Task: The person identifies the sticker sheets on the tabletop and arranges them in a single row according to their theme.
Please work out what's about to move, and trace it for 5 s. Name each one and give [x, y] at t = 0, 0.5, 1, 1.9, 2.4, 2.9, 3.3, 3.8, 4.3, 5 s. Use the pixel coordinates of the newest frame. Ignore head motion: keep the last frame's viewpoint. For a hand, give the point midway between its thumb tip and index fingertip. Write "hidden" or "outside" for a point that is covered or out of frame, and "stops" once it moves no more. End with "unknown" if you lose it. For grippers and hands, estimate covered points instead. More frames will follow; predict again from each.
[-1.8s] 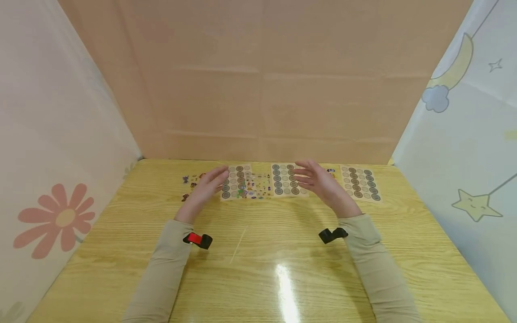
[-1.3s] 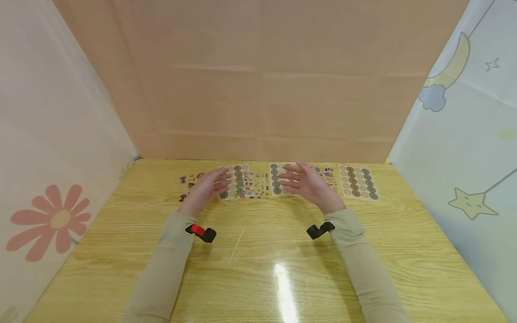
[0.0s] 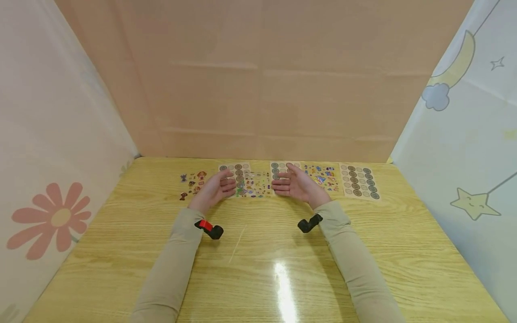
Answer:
clear sticker sheet with small food stickers: [254, 184] [253, 184] [253, 185] [251, 191] [252, 187] [246, 193] [229, 208] [207, 225] [189, 237] [176, 240]
left hand: [232, 172] [232, 172] [232, 174] [238, 181] [241, 177] [230, 183] [212, 199] [190, 215] [169, 227] [157, 231]
right hand: [286, 170] [285, 171] [282, 172] [275, 181] [272, 180] [266, 189] [248, 203] [228, 220] [212, 228] [204, 231]

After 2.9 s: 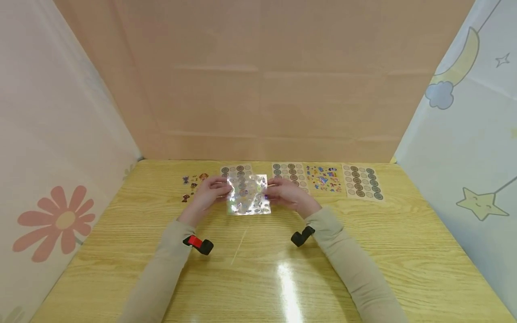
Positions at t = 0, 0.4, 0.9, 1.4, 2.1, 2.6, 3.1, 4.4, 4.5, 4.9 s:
clear sticker sheet with small food stickers: [248, 195] [231, 210] [208, 226] [190, 238] [178, 242] stops
left hand: [232, 185] [214, 201] [192, 217] [171, 228] [159, 232] [158, 232] [157, 227] [176, 180] stops
right hand: [268, 190] [249, 204] [230, 222] [214, 230] [205, 233] [206, 232] [212, 218] [235, 174] [234, 173] [229, 173]

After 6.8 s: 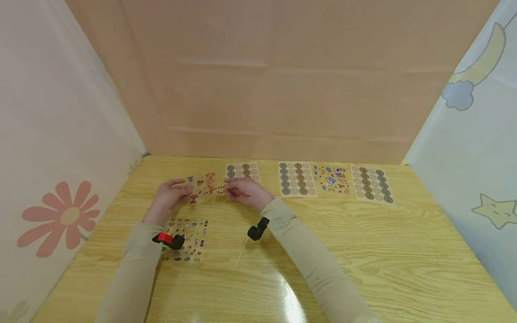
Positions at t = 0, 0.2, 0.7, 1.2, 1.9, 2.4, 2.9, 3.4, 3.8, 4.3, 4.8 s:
clear sticker sheet with cartoon puppies: [206, 187] [206, 184] [211, 189] [221, 211] [225, 229] [224, 233] stops
left hand: [189, 185] [190, 184] [194, 189] [201, 210] [206, 227] [206, 225] [203, 224] [202, 223] [201, 223] [201, 222] [215, 216]
right hand: [227, 184] [228, 183] [236, 191] [247, 207] [253, 223] [253, 227] [252, 229] [253, 228] [253, 229] [252, 229] [256, 223]

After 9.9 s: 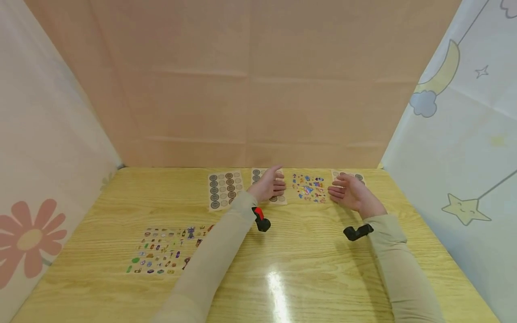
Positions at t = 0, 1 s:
left hand: [288, 171] [297, 176]

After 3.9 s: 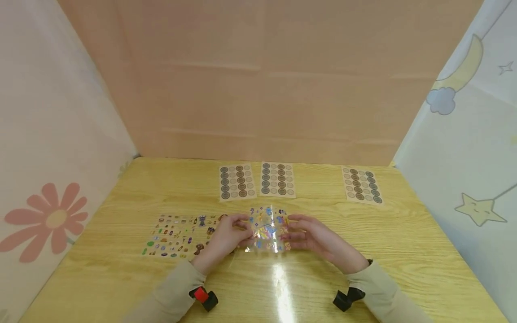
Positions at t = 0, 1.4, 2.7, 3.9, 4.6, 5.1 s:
left hand: [254, 227] [243, 227] [245, 227] [243, 229] [237, 213] [223, 190]
right hand: [294, 225] [290, 221] [294, 219] [295, 218] [292, 205] [289, 186]

